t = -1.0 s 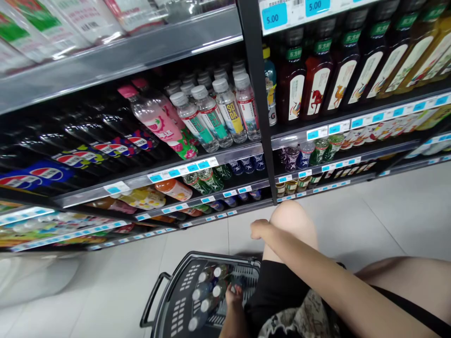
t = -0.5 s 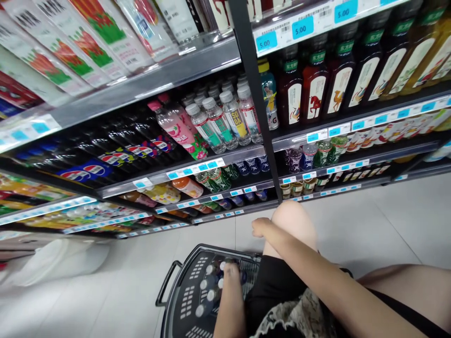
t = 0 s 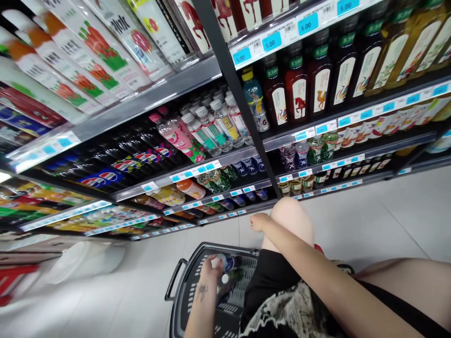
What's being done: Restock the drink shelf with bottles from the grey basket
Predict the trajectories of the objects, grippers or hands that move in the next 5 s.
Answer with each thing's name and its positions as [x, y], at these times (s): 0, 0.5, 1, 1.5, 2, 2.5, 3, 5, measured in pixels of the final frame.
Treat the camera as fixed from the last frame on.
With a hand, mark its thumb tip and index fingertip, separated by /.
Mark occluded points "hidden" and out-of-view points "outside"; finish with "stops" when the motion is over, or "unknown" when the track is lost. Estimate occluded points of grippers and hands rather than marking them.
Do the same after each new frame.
blue-label drink bottle with white cap: hidden [234, 239] [236, 223] [236, 209] [239, 208] [244, 225] [238, 231] [241, 173]
right hand: [253, 228]/[252, 224] [252, 246]/[240, 217] [250, 240]/[244, 226] [250, 221]/[247, 207] [253, 220]/[249, 206] [261, 237]/[249, 225] [255, 240]/[250, 225] [253, 232]/[254, 220]

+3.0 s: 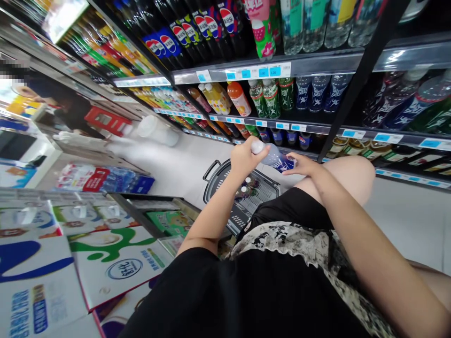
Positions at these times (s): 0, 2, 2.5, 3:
blue-label drink bottle with white cap: [275, 158] [299, 101] stops
left hand: [269, 146]/[258, 145] [303, 85]/[299, 79] [301, 84]/[297, 81] [302, 85]/[295, 81]

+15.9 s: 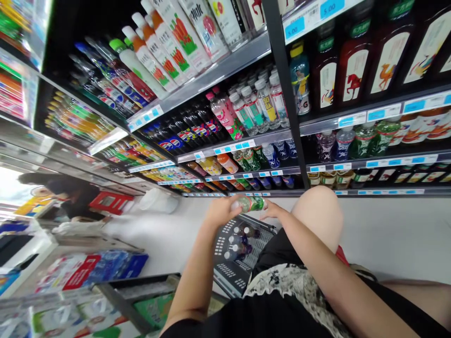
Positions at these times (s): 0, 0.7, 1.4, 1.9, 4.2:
green-label drink bottle with white cap: [249, 204] [258, 195] [257, 189] [255, 190] [255, 159]
left hand: [240, 207]/[241, 196] [249, 202]/[248, 188] [248, 183]/[246, 175] [240, 179]/[235, 178] [261, 158]/[246, 158]
right hand: [260, 218]/[261, 200] [271, 184]/[270, 187] [271, 182]/[267, 187] [266, 187]/[269, 187] [253, 188]/[257, 183]

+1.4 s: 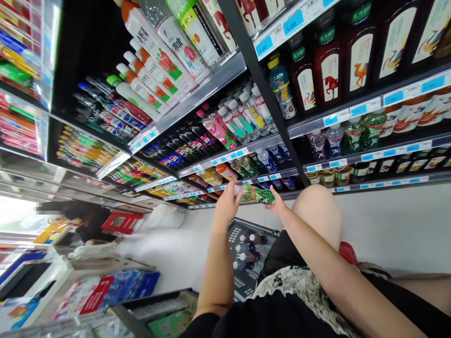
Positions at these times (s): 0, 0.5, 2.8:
green-label drink bottle with white cap: [254, 195] [252, 196] [252, 165]
left hand: [243, 191]/[241, 183] [236, 187]/[231, 187] [257, 164]/[243, 165]
right hand: [268, 186]/[265, 192] [263, 192]/[267, 191] [251, 194]/[255, 189]

